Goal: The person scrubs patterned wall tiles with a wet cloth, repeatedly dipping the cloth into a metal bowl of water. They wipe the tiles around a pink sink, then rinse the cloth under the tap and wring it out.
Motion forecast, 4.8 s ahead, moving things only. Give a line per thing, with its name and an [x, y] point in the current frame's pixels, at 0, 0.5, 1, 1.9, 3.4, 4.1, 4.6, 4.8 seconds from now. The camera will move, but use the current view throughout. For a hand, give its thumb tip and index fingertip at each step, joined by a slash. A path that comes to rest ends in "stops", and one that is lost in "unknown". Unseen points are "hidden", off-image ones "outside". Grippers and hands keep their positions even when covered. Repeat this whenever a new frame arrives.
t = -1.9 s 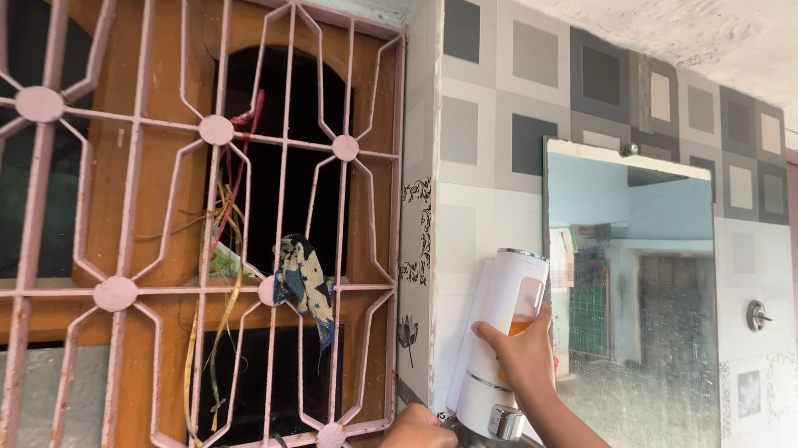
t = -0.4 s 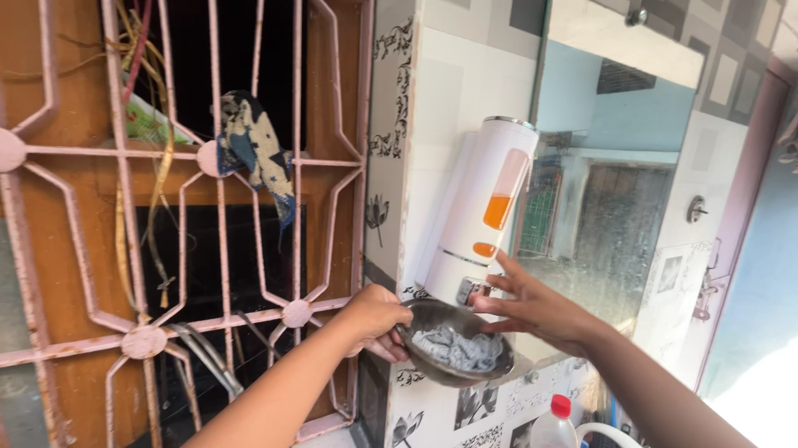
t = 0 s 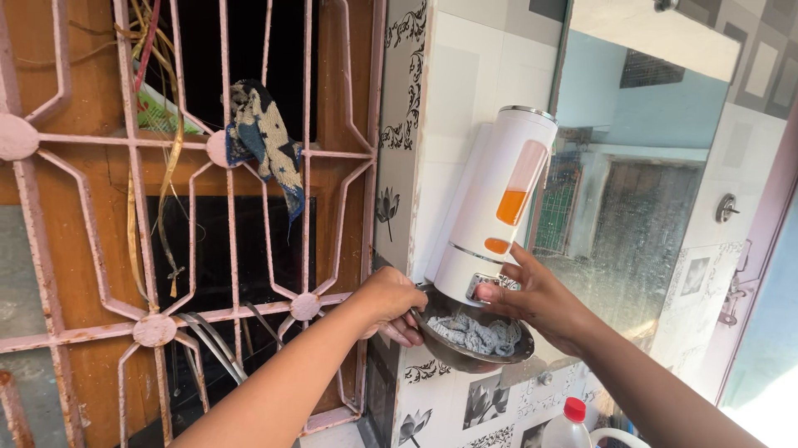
metal bowl: [473, 331] [467, 323] [469, 320] [480, 346] outside outside stops
blue tap handle: hidden hidden hidden hidden [591, 417] [608, 408] [596, 411] [597, 410]
left hand: [421, 305]/[417, 312] [421, 299]/[417, 304] [420, 297]/[418, 303] [426, 320]/[425, 327] outside outside stops
right hand: [479, 290]/[490, 241] [474, 281]/[491, 232] [475, 279]/[491, 230] [506, 287]/[535, 240] outside [604, 432]/[582, 398] [599, 447]/[574, 418] [605, 447]/[575, 417]

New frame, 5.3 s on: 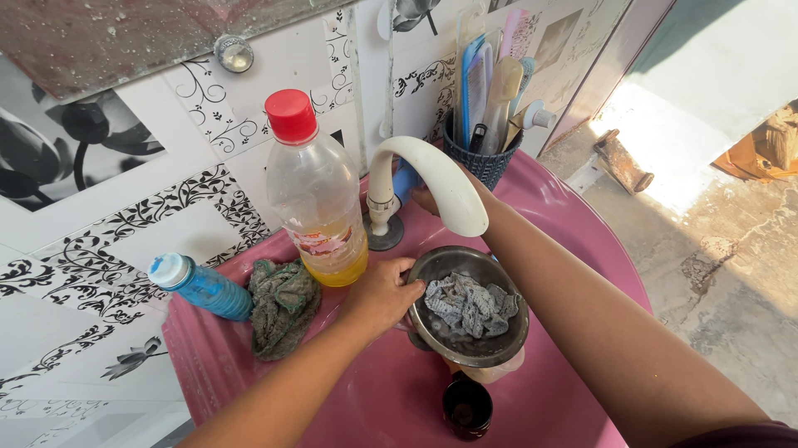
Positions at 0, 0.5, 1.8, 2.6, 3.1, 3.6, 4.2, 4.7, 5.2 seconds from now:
metal bowl: [466, 306] [470, 295] [444, 298] [449, 296] [448, 296] [421, 314] [410, 314] [393, 354] [370, 403]
light grey-blue cloth: [470, 305] [470, 305] [441, 311] [434, 300] [441, 304] [410, 316] [410, 316] [410, 316] [362, 407]
blue tap handle: [404, 179] [392, 180] [392, 180] [392, 180] [392, 180] [392, 180] [379, 184] [399, 185] [399, 185]
left hand: [421, 286]/[427, 275] [421, 275]/[422, 259] [403, 277]/[408, 263] [409, 275]/[415, 255] [404, 277]/[410, 259] [378, 287]/[385, 273] [364, 287]/[373, 269] [352, 326]/[362, 305] [343, 370]/[350, 353]
right hand: [414, 194]/[398, 165] [454, 207]/[450, 196] [448, 296]/[434, 273] [460, 322]/[425, 289] [445, 306]/[448, 278] [432, 206]/[418, 182] [412, 177]/[381, 164] [419, 222]/[408, 210] [383, 400]/[364, 374]

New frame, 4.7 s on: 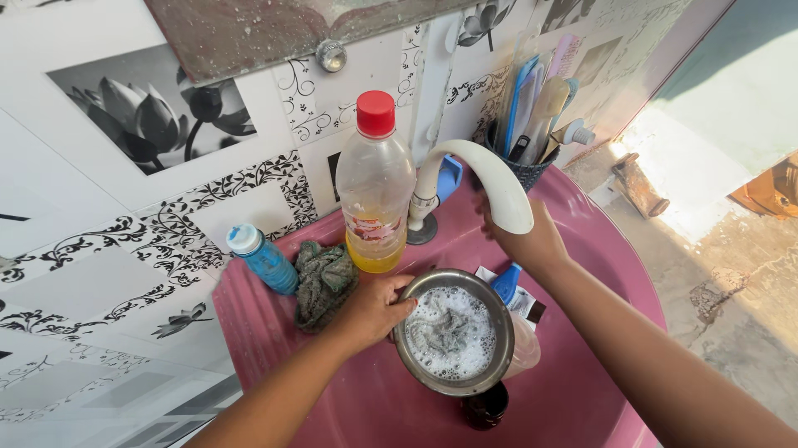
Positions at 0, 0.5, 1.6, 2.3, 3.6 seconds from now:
metal bowl: [453, 331] [424, 377] [437, 363] [430, 368] [600, 237]
light grey-blue cloth: [448, 331] [416, 379] [432, 353] [424, 377] [424, 377]
left hand: [416, 303]/[424, 286] [400, 346]/[405, 331] [392, 339]/[397, 324] [394, 344]/[389, 311] [545, 181]/[539, 152]
right hand: [484, 212]/[474, 201] [437, 375]/[419, 351] [431, 391]/[423, 358] [477, 354]/[470, 322] [637, 262]/[650, 249]

